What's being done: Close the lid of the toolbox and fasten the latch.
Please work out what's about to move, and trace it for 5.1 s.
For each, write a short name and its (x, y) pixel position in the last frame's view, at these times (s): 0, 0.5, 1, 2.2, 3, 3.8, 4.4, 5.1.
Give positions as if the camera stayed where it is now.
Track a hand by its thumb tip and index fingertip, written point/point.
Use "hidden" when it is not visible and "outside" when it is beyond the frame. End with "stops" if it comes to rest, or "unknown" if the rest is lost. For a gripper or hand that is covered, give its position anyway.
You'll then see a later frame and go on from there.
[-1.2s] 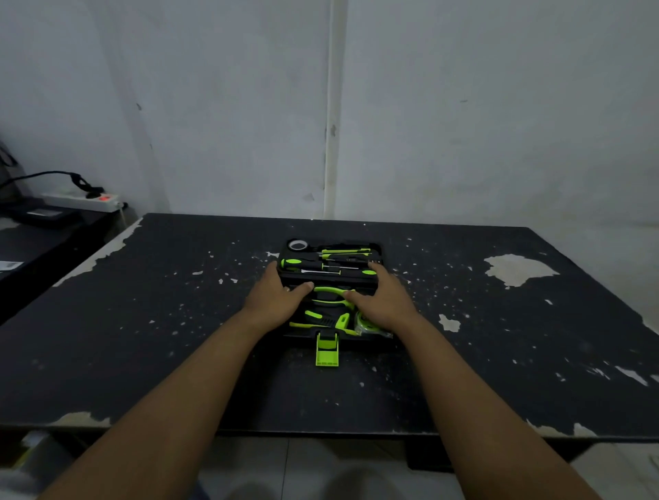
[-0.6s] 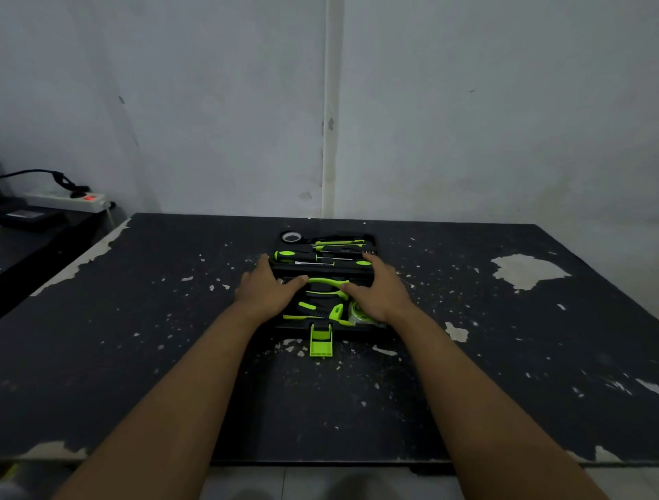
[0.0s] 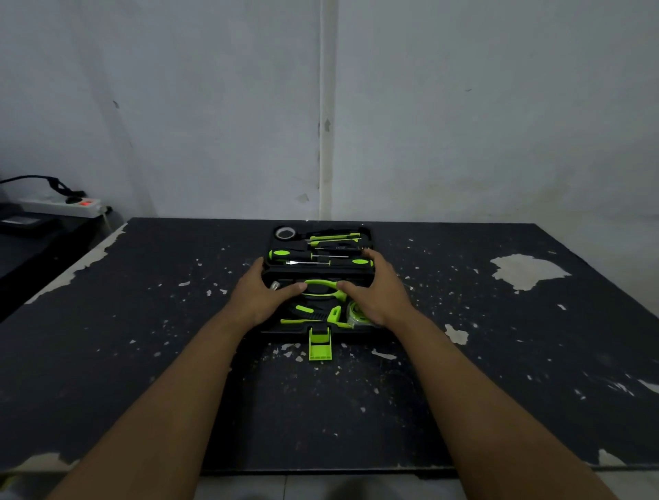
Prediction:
left hand: (306, 287)/(284, 266) (301, 268)/(256, 231) (279, 267)/(257, 253) (298, 341)/(275, 283) (301, 332)/(300, 292) (309, 332)/(304, 318) (307, 320)/(307, 304) (314, 327)/(278, 276)
right hand: (339, 283)/(365, 251) (341, 274)/(391, 228) (355, 272)/(385, 252) (346, 326)/(351, 292) (348, 323)/(348, 292) (329, 330)/(330, 319) (327, 318)/(329, 306) (317, 332)/(347, 280)

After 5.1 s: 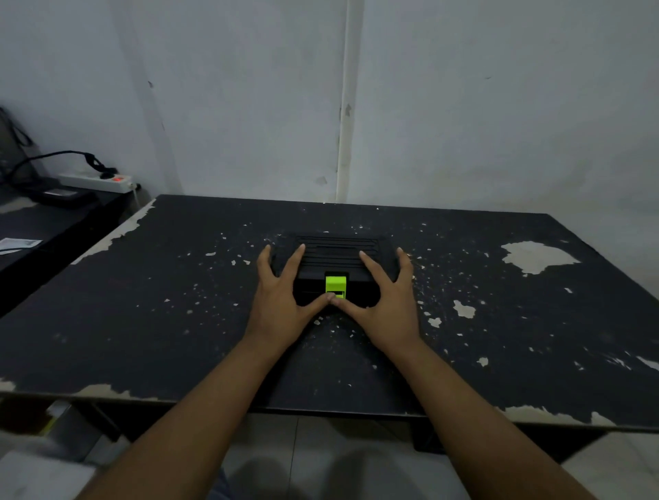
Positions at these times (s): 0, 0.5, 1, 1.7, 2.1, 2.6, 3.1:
black toolbox with green latch: (336, 267) (336, 268) (336, 268) (337, 261) (339, 233) (340, 215) (341, 213)
left hand: (332, 293)/(300, 245) (334, 297)/(303, 249) (332, 298)/(302, 251) (315, 294)/(278, 239) (312, 265)/(290, 215) (312, 243)/(295, 200) (315, 238)/(296, 198)
right hand: (334, 297)/(364, 252) (334, 298)/(362, 255) (340, 298)/(362, 254) (352, 292)/(379, 251) (366, 265)/(376, 227) (365, 242)/(372, 210) (367, 236)/(373, 206)

